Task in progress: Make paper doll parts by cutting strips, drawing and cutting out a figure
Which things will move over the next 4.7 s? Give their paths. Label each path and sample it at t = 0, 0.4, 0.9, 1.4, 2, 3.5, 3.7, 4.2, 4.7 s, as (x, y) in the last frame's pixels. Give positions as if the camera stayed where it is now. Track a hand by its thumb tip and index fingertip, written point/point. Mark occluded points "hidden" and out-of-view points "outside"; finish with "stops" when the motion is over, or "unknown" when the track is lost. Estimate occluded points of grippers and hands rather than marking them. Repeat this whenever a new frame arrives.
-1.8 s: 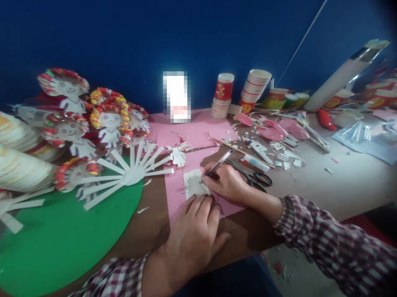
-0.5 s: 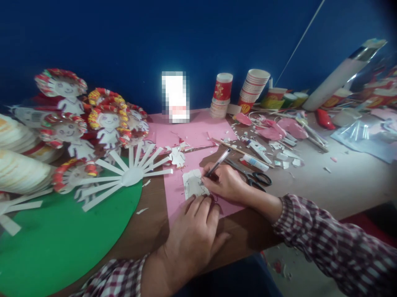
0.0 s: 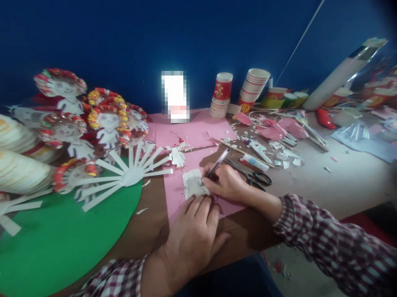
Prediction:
black and clear pen: (217, 163) (217, 164) (217, 164) (219, 162) (220, 161) (217, 163) (220, 162) (237, 160) (231, 161)
left hand: (226, 231)/(218, 206) (226, 231)/(218, 206) (226, 231)/(218, 206) (227, 232)/(218, 206) (227, 233)/(217, 208) (227, 234)/(217, 208) (227, 232)/(217, 207) (225, 217)/(221, 197) (180, 202)/(178, 193)
right hand: (205, 180)/(204, 179) (205, 180)/(204, 179) (205, 181)/(205, 180) (208, 175)/(207, 174) (205, 174)/(204, 173) (205, 179)/(204, 179) (205, 174)/(203, 174) (227, 154)/(218, 147) (236, 150)/(224, 146)

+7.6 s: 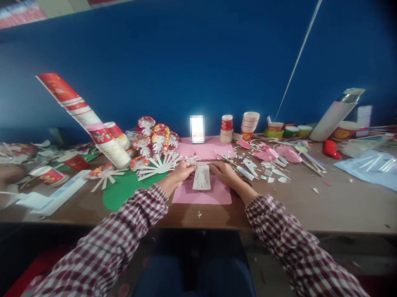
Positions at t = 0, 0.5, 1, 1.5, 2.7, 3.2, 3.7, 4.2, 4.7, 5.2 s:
small white card with drawn figure: (202, 177) (205, 178) (205, 175) (196, 164) (197, 164) (195, 161) (196, 163) (196, 163) (194, 166) (194, 168)
black-handled scissors: hidden hidden hidden (234, 185) (227, 172) (216, 165) (213, 172) stops
left hand: (200, 167)/(198, 169) (205, 167)/(202, 173) (209, 173)/(209, 172) (197, 163)/(199, 163) (198, 164)/(200, 161) (195, 161)/(198, 159) (196, 161)/(198, 160) (196, 162)/(198, 161) (194, 165)/(195, 165) (195, 168)/(196, 166)
right hand: (211, 165)/(208, 170) (212, 166)/(212, 172) (213, 163)/(211, 168) (232, 170)/(231, 171) (221, 172)/(221, 167) (207, 166)/(210, 161) (204, 172)/(204, 168) (204, 172)/(204, 169) (207, 173)/(205, 171) (205, 174)/(206, 175)

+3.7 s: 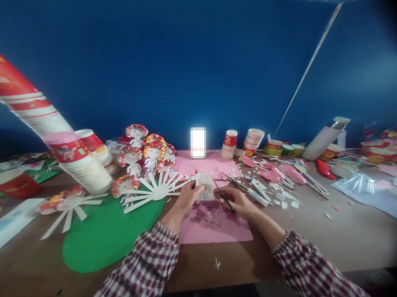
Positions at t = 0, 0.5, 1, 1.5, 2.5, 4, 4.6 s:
small white card with drawn figure: (205, 186) (204, 187) (202, 191) (203, 193) (203, 195) (204, 196) (207, 199)
left hand: (206, 186)/(207, 183) (208, 187)/(208, 185) (204, 191)/(204, 189) (205, 195)/(205, 191) (206, 195)/(205, 192) (208, 196)/(206, 196) (211, 198)/(208, 198)
right hand: (218, 200)/(214, 193) (218, 200)/(214, 194) (224, 203)/(217, 197) (224, 206)/(219, 204) stops

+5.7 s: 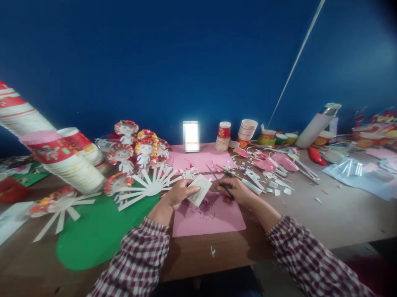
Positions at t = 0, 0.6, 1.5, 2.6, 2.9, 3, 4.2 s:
small white card with drawn figure: (199, 190) (202, 193) (207, 178) (203, 188) (204, 190) (203, 184) (202, 179)
black-handled scissors: (223, 184) (224, 177) (228, 172) (223, 175) (219, 178) (221, 177) (218, 179)
left hand: (203, 188)/(203, 188) (206, 190)/(205, 187) (199, 175)/(202, 169) (206, 185)/(204, 183) (205, 182)/(204, 181) (200, 176)/(203, 175) (210, 184)/(208, 178)
right hand: (215, 187)/(216, 191) (216, 185)/(215, 178) (221, 178)/(221, 173) (216, 184)/(216, 177) (213, 190)/(214, 181) (214, 187)/(215, 178) (211, 189)/(213, 180)

